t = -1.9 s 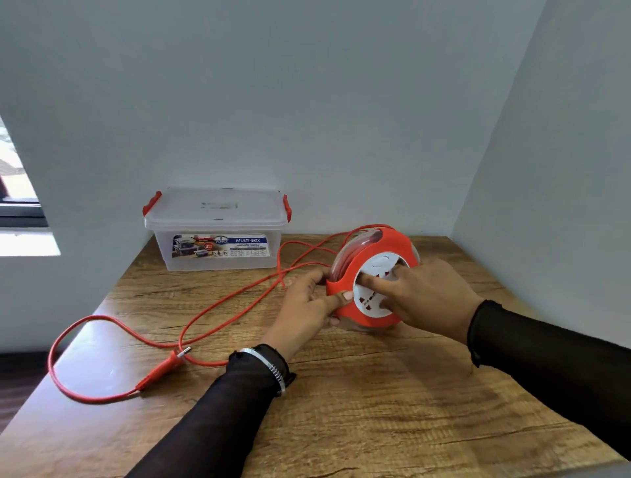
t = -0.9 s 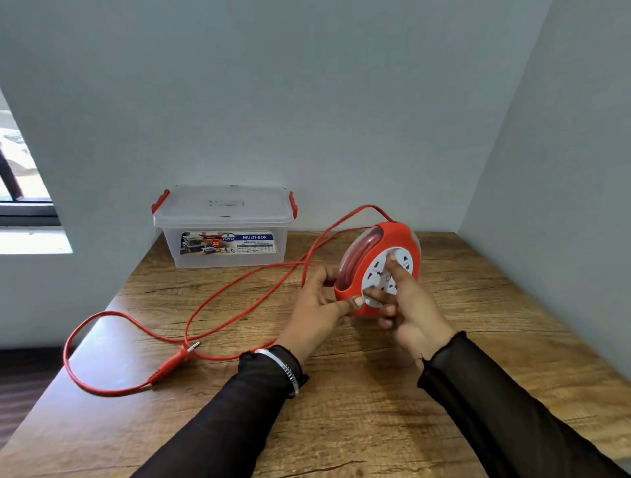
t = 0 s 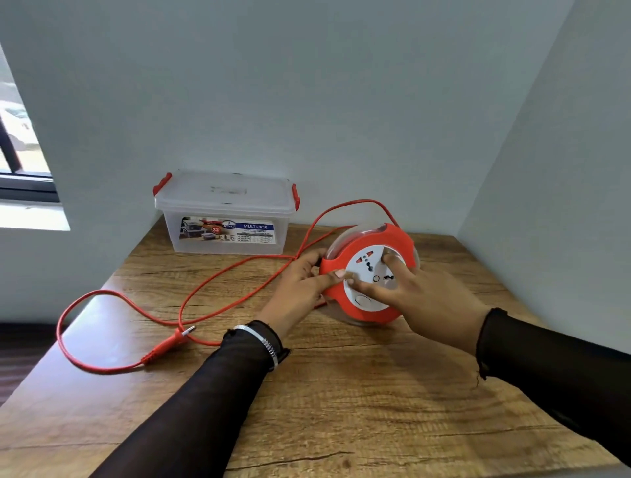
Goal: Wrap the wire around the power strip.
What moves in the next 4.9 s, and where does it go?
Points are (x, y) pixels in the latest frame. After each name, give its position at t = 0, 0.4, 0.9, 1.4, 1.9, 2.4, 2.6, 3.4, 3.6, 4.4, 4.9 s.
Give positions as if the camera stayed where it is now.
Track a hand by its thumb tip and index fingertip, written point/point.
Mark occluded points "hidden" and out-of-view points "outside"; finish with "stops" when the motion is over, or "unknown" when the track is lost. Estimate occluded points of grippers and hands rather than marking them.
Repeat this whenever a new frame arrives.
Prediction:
red and white power strip reel: (371, 275) (376, 271) (379, 271) (382, 267) (373, 267) (379, 287) (380, 287) (377, 265) (374, 264) (368, 277) (372, 274)
left hand: (344, 272)/(347, 256) (354, 278)/(349, 257) (357, 283)/(347, 264) (370, 293)/(354, 270) (352, 276)/(344, 256) (353, 280)/(352, 262) (358, 282)/(352, 261) (357, 286)/(344, 263) (356, 288)/(342, 265) (341, 268)/(342, 251) (347, 272)/(343, 251)
right hand: (406, 300)/(348, 272) (396, 297)/(362, 267) (368, 289)/(376, 248) (382, 257)/(377, 267) (371, 298)/(384, 255) (416, 298)/(362, 289) (409, 299)/(364, 278) (363, 266)/(391, 250) (367, 258)/(388, 254) (409, 295)/(357, 283) (386, 303)/(353, 265)

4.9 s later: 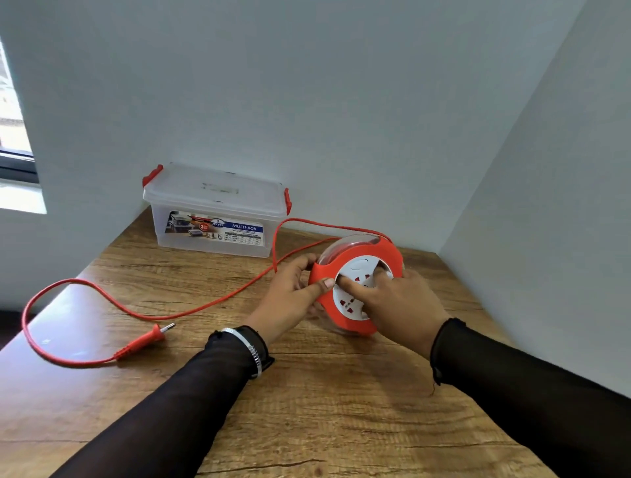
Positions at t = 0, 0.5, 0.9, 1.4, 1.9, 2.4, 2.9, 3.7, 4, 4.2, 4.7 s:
red and white power strip reel: (357, 284) (358, 280) (358, 277) (357, 282) (355, 284) (361, 278) (358, 273) (371, 288) (364, 294) (366, 301) (366, 283)
left hand: (333, 279)/(330, 259) (336, 283)/(330, 260) (336, 284)/(327, 259) (333, 280)/(327, 255) (331, 280)/(333, 258) (335, 282)/(329, 253) (331, 282)/(326, 255) (343, 294)/(335, 273) (336, 285)/(331, 266) (335, 286)/(335, 264) (339, 285)/(333, 258)
right hand: (368, 313)/(339, 274) (347, 286)/(371, 257) (348, 294)/(353, 282) (378, 306)/(362, 287) (383, 295)/(336, 287) (381, 298)/(342, 280) (339, 285)/(361, 253) (350, 291)/(360, 297) (373, 323)/(379, 281) (402, 316)/(348, 305) (390, 301)/(353, 287)

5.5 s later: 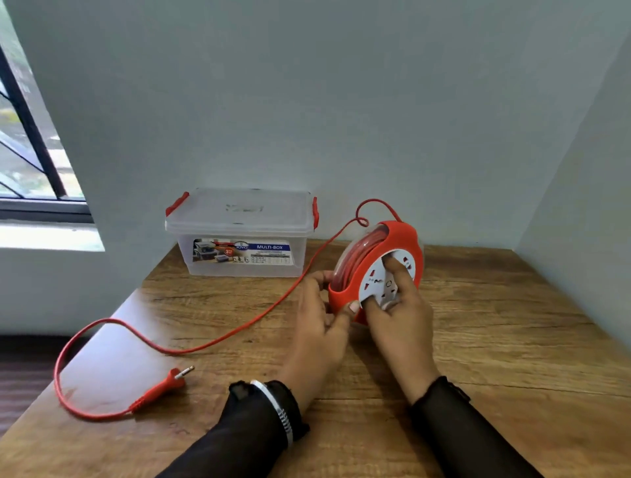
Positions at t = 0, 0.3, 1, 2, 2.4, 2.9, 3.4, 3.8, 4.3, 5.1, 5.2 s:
red and white power strip reel: (378, 271) (388, 271) (377, 276) (383, 276) (434, 283) (444, 312) (425, 313) (401, 286) (374, 264) (361, 278) (365, 278)
red power cord with plug: (187, 351) (187, 351) (187, 351) (187, 351) (187, 351) (275, 308) (192, 350) stops
left hand: (356, 301)/(341, 276) (368, 313)/(353, 286) (351, 289)/(346, 272) (370, 296)/(359, 270) (342, 308)/(331, 302) (255, 309)/(263, 304) (256, 302)/(258, 269) (408, 347)/(398, 362) (353, 285)/(353, 266) (338, 280)/(337, 258) (342, 285)/(334, 258)
right hand: (368, 291)/(385, 252) (372, 288)/(399, 255) (376, 294)/(368, 254) (366, 285)/(388, 261) (429, 299)/(432, 258) (444, 307)/(437, 283) (423, 304)/(423, 285) (398, 290)/(413, 262) (384, 275)/(400, 258) (358, 299)/(354, 254) (362, 296)/(358, 253)

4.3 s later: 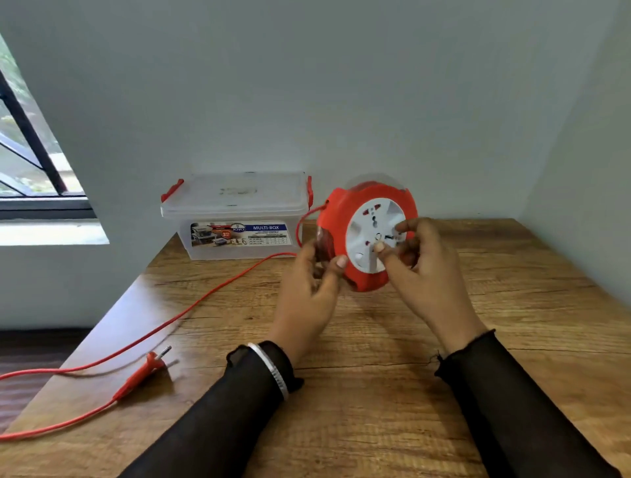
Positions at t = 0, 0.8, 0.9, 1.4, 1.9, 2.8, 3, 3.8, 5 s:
red and white power strip reel: (368, 235) (356, 249) (360, 249) (377, 248) (373, 244) (358, 254) (363, 253) (378, 247) (333, 303)
left hand: (347, 256)/(347, 237) (332, 252)/(330, 231) (337, 256)/(328, 232) (354, 269)/(338, 237) (356, 269)/(340, 237) (330, 254)/(330, 227) (336, 254)/(334, 227) (354, 271)/(343, 243) (320, 251)/(326, 254)
right hand: (379, 245)/(395, 228) (355, 272)/(349, 227) (359, 269)/(353, 226) (359, 251)/(386, 221) (369, 262)/(367, 256) (359, 284)/(338, 251) (365, 273)/(345, 239) (377, 248)/(385, 229) (342, 316)/(305, 313)

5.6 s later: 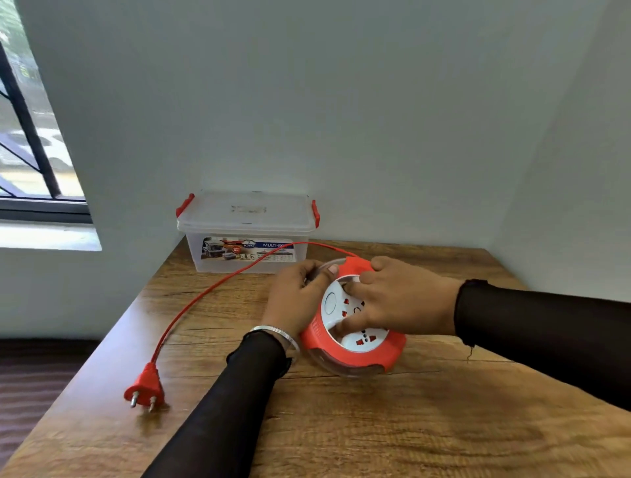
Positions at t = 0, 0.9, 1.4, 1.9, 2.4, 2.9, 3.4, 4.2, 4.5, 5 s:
red and white power strip reel: (353, 315) (339, 281) (370, 294) (372, 295) (371, 294) (373, 294) (371, 288) (355, 302) stops
left hand: (337, 266)/(338, 271) (330, 259)/(318, 247) (352, 273)/(347, 282) (349, 270)/(352, 263) (349, 272)/(350, 262) (352, 272)/(352, 259) (359, 269)/(351, 253) (316, 254)/(334, 259) (326, 256)/(336, 256) (325, 256)/(330, 268)
right hand: (379, 325)/(330, 323) (328, 278)/(352, 257) (377, 303)/(373, 266) (413, 301)/(359, 299) (397, 291)/(351, 294) (363, 308)/(357, 260) (358, 269)/(387, 265) (391, 301)/(339, 310) (400, 299)/(337, 311) (396, 324)/(339, 305)

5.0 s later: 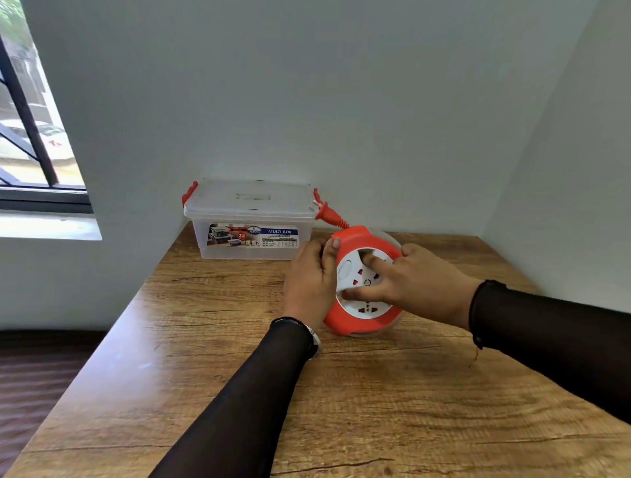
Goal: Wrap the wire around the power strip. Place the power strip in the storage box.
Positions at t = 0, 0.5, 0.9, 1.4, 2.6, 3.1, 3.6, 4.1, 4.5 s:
red and white power strip reel: (364, 281) (375, 282) (393, 271) (391, 248) (366, 202) stops
clear plastic storage box: (252, 236) (252, 236) (252, 236) (252, 236) (259, 299) (258, 323) (261, 319) (261, 301) (258, 309)
clear plastic box lid: (252, 198) (252, 198) (252, 198) (252, 198) (259, 274) (258, 304) (256, 293) (257, 272) (332, 187)
left hand: (333, 239)/(336, 251) (345, 249)/(340, 246) (327, 270)/(323, 260) (322, 270)/(318, 270) (186, 243)/(159, 252) (144, 268)/(150, 305) (175, 262)/(194, 281) (164, 269)/(156, 273) (185, 210)/(171, 220)
right hand: (399, 304)/(346, 285) (380, 300)/(352, 276) (407, 268)/(370, 260) (391, 264)/(376, 248) (317, 244)/(343, 235) (362, 270)/(346, 272) (187, 238)/(198, 221) (197, 205)/(181, 201) (328, 100)/(317, 95)

